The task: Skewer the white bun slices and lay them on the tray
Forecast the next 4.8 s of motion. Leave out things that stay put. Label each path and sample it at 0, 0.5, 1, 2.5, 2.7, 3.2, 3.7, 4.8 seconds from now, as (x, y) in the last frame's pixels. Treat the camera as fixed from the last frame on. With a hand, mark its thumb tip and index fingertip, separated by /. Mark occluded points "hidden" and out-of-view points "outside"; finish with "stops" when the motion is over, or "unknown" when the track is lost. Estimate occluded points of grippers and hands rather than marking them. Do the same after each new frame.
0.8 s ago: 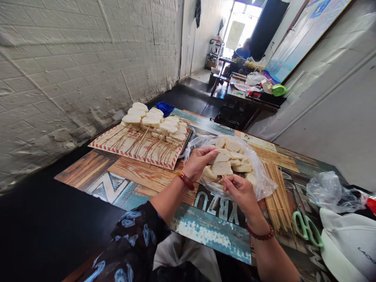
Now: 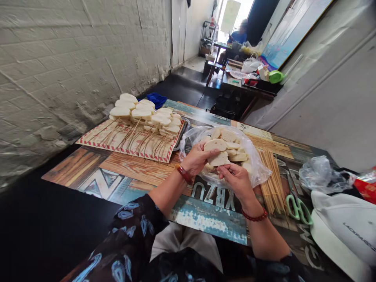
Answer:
bamboo skewer with two white bun slices: (217, 154) (219, 155) (223, 152) (244, 145) (243, 144) (244, 144) (245, 143) (233, 150)
left hand: (223, 151)/(223, 147) (225, 153)/(223, 147) (223, 145)/(222, 141) (221, 155)/(218, 152) (225, 169)/(226, 166) (202, 144)/(204, 140) (209, 141)/(205, 140) (216, 145)/(213, 131)
right hand: (219, 168)/(216, 172) (219, 166)/(219, 175) (224, 163)/(223, 171) (244, 155)/(239, 159) (243, 155)/(239, 158) (244, 155)/(239, 158) (245, 154)/(238, 159) (238, 162)/(233, 166)

